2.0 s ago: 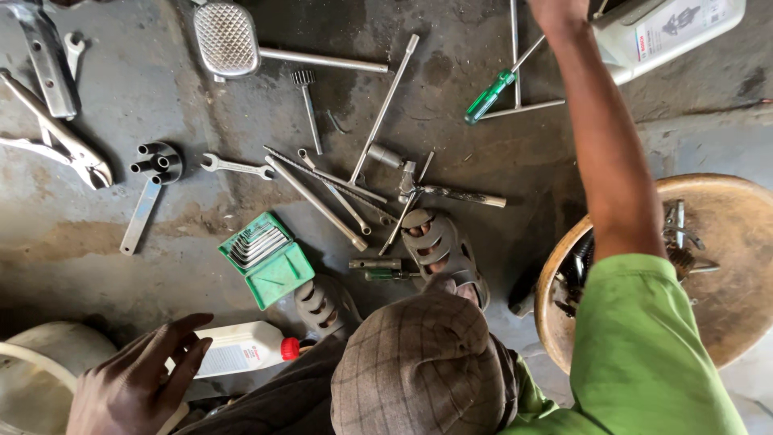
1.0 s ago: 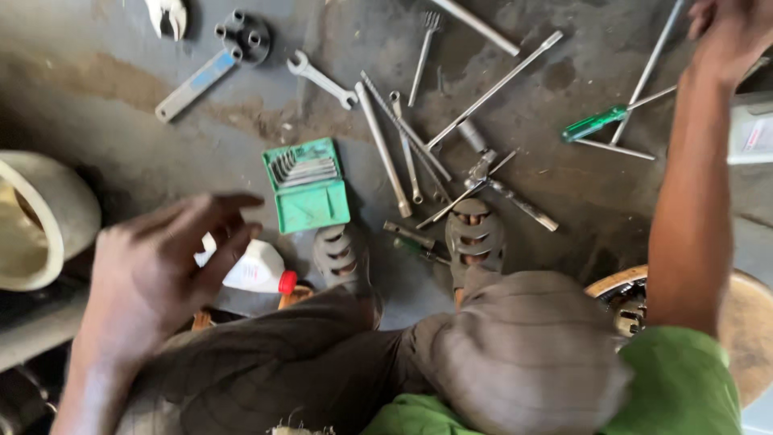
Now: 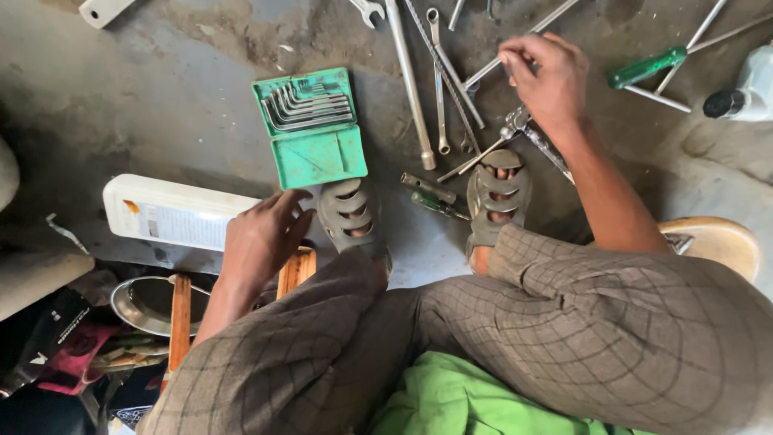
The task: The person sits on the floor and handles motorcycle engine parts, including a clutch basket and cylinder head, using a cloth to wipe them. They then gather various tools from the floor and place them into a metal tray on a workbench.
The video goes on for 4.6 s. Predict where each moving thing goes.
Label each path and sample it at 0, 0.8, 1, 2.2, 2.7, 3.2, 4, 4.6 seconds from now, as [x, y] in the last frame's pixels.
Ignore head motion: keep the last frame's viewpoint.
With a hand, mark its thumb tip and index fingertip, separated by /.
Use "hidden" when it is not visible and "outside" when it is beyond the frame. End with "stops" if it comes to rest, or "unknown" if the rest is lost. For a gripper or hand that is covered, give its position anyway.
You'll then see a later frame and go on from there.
green hex key case: [310, 128] [310, 128] [310, 128] [310, 128] [310, 128] [310, 128] [290, 137] [287, 143]
left hand: [310, 215]/[304, 201] [236, 62]/[224, 47] [284, 67]/[284, 48] [433, 200]/[457, 178] [486, 211]/[493, 200] [272, 94]/[272, 52] [271, 151]/[283, 140] [263, 149]/[266, 111]
right hand: [505, 60]/[507, 48] [473, 186]/[471, 173] [477, 178]/[473, 162] [449, 187]/[450, 180] [485, 194]/[480, 190] [492, 189]/[485, 190] [474, 169]/[469, 172] [466, 166]/[462, 166]

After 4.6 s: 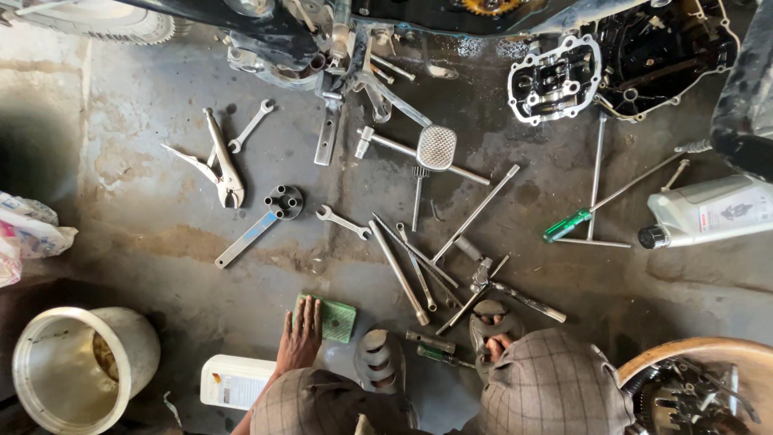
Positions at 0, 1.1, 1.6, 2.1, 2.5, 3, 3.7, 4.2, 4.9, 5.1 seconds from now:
short green screwdriver and tube socket: [434, 348] [434, 348] [434, 348] [432, 352] [420, 325] [378, 324] [379, 330] [383, 321] [352, 327] [360, 327]
T-handle socket wrench: [475, 214] [475, 214] [475, 214] [475, 214] [475, 214] [478, 220] [459, 226] [431, 253] [328, 314] [330, 318]
long twisted steel rod: [415, 257] [415, 257] [415, 257] [415, 257] [415, 257] [415, 257] [415, 257] [406, 260] [292, 308] [291, 306]
slim ring spanner: [417, 267] [417, 267] [417, 267] [417, 267] [417, 267] [417, 267] [417, 267] [417, 267] [417, 267] [401, 263]
left hand: [313, 326]/[315, 298] [353, 327]/[345, 299] [373, 328]/[367, 306] [394, 324]/[395, 313] [377, 314]/[376, 299] [374, 303]/[379, 306] [375, 308]/[383, 305] [384, 304]/[386, 293] [347, 303]/[352, 298] [354, 310]/[353, 298]
right hand: [486, 320]/[484, 321] [505, 278]/[509, 267] [453, 371]/[450, 336] [452, 373]/[456, 354] [424, 356]/[443, 341] [495, 216]/[483, 206] [484, 249]/[493, 244] [447, 284]/[455, 274] [403, 264]/[415, 258] [399, 258]/[412, 253]

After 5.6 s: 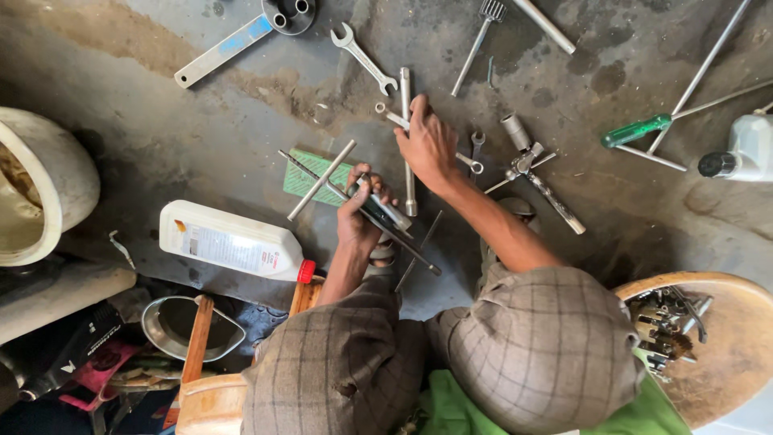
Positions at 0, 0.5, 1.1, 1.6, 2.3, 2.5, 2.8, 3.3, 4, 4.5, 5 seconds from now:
short green screwdriver and tube socket: [386, 208] hidden hidden hidden [392, 193] hidden hidden hidden [390, 217] hidden hidden
T-handle socket wrench: [338, 192] [344, 162] [353, 174] [334, 198] hidden hidden hidden hidden hidden hidden hidden
long twisted steel rod: [302, 167] [328, 139] [333, 153] [296, 182] [305, 173] [302, 166] hidden hidden hidden [327, 166] [314, 175]
slim ring spanner: [429, 138] [406, 199] hidden hidden hidden hidden hidden hidden hidden hidden hidden
long steel socket extension: [408, 141] [380, 176] [371, 161] [378, 212] [364, 204] [368, 199] [359, 220] [363, 233] [374, 230] [382, 226] [376, 231]
long sliding socket handle: [545, 24] [545, 24] [545, 24] [528, 5] [426, 60] [371, 162] [344, 205] [348, 210] [360, 204] [373, 194] [365, 205]
double open-end spanner: [364, 59] [364, 59] [364, 59] [364, 59] [364, 59] [364, 59] [364, 59] [385, 54] [421, 120] [398, 218] [382, 227]
steel rod with gear head: [476, 47] [476, 47] [476, 47] [476, 47] [476, 47] [476, 47] [476, 47] [476, 47] [418, 97] hidden hidden
left hand: [367, 188]/[367, 168] [355, 173]/[378, 159] [396, 191]/[400, 165] [365, 201]/[370, 165] [368, 188]/[380, 148] [364, 183]/[375, 138] [344, 198]/[347, 166] [351, 219]/[368, 178] [362, 207]/[382, 167] [364, 208]/[381, 173] [350, 208]/[365, 178]
right hand: [398, 127]/[415, 110] [363, 171]/[379, 146] [357, 199]/[381, 140] [553, 23]/[552, 14] [471, 120]/[472, 129] [423, 213]/[430, 216] [413, 117]/[424, 116] [393, 71]/[402, 66] [414, 149]/[422, 105] [543, 165]/[557, 147] [536, 199]/[535, 181]

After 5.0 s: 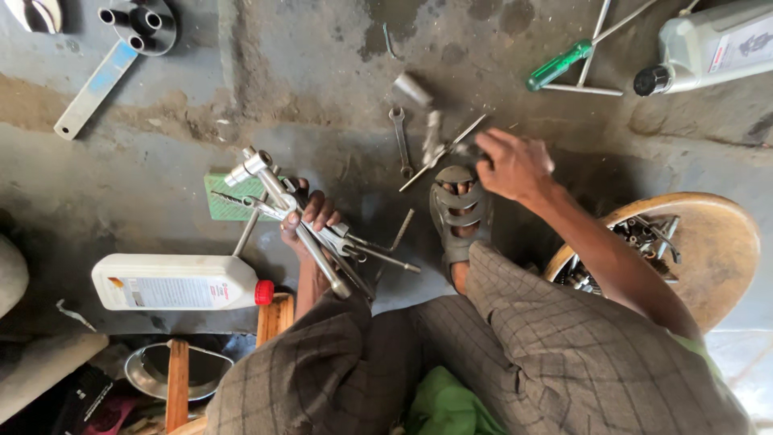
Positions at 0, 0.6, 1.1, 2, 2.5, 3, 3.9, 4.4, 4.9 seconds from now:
long twisted steel rod: [236, 199] [246, 196] [251, 199] hidden hidden hidden [248, 205] [243, 200] [237, 194]
long sliding socket handle: [296, 217] [309, 224] [314, 224] [310, 220] [304, 225] [308, 224] [322, 232] [302, 145] [292, 163]
T-handle wrenches with swivel joint: [461, 149] [430, 175] [413, 215] [282, 210] [275, 213] [274, 217] [267, 238] [268, 227] [269, 217]
long green-handled screwdriver: [575, 54] [575, 54] [575, 54] [575, 54] [575, 54] [575, 61] [569, 133] [339, 214] [329, 245]
long T-handle socket wrench: [597, 34] [597, 34] [597, 34] [597, 34] [597, 34] [616, 9] [590, 78] [295, 192] [272, 196]
left hand: [295, 219]/[303, 183] [309, 211]/[316, 180] [313, 204]/[317, 172] [295, 217]/[309, 167] [284, 224]/[298, 171] [288, 223]/[302, 171] [306, 224]/[320, 172] [306, 196]/[330, 147] [298, 221]/[313, 160]
right hand: [485, 159]/[480, 141] [461, 145]/[461, 139] [468, 167]/[450, 146] [444, 105]/[447, 101] [590, 17]/[637, 13] [583, 27]/outside [570, 82]/[571, 84] [342, 223]/[341, 191] [394, 130]/[409, 126]

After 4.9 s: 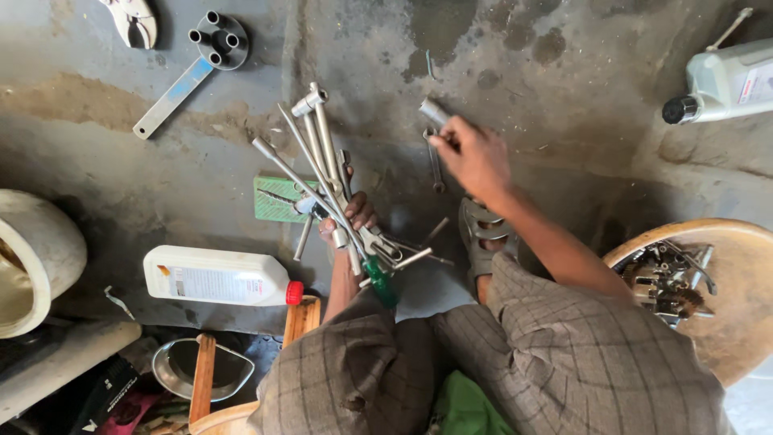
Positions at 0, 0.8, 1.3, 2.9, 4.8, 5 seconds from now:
long twisted steel rod: [278, 197] [264, 203] [221, 216] hidden outside outside
long sliding socket handle: [332, 169] [317, 165] [268, 160] [176, 225] outside outside
T-handle wrenches with swivel joint: [313, 210] [297, 216] [258, 223] hidden hidden hidden
long green-handled screwdriver: [360, 248] [348, 258] [322, 261] [231, 276] [58, 344] outside
long T-handle socket wrench: [314, 196] [295, 205] [242, 213] [106, 264] outside outside
small combination spanner: [434, 161] [465, 130] hidden hidden hidden hidden
deep steel socket: [435, 114] [442, 98] [441, 88] outside hidden hidden
locking pliers: [132, 19] [132, 19] [132, 19] [132, 19] [190, 29] [292, 90]
clutch holder tool with blue handle: [190, 80] [190, 80] [190, 80] [190, 80] [292, 34] [431, 112]
left hand: [330, 226]/[349, 171] [314, 233]/[331, 170] [281, 237]/[286, 169] [217, 281]/[196, 217] [22, 352]/outside outside
right hand: [428, 145]/[442, 143] [451, 106]/[462, 100] [435, 95]/[450, 84] outside [238, 35]/outside [359, 106]/[358, 61]

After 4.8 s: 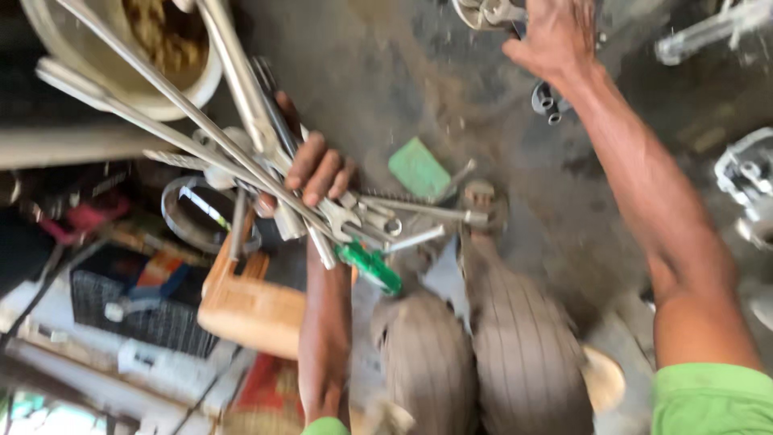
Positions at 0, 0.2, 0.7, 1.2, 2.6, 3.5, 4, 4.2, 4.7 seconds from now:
long twisted steel rod: [179, 160] outside hidden hidden hidden hidden hidden hidden hidden
long sliding socket handle: [251, 103] [133, 205] hidden hidden outside outside outside outside outside
steel rod with gear head: [272, 91] [179, 192] hidden hidden hidden hidden hidden hidden hidden
long green-handled screwdriver: [341, 247] [313, 375] outside hidden outside outside outside outside outside
long T-handle socket wrench: [199, 153] [26, 286] hidden hidden outside outside outside outside hidden
locking pliers: [489, 12] [529, 146] outside outside outside outside outside outside outside
clutch holder tool with blue handle: [550, 97] [587, 236] outside outside outside outside outside outside outside
left hand: [268, 210]/[284, 97] [181, 356]/[205, 190] unknown
right hand: [504, 40]/[523, 2] [537, 175]/[563, 149] outside outside outside outside outside outside outside

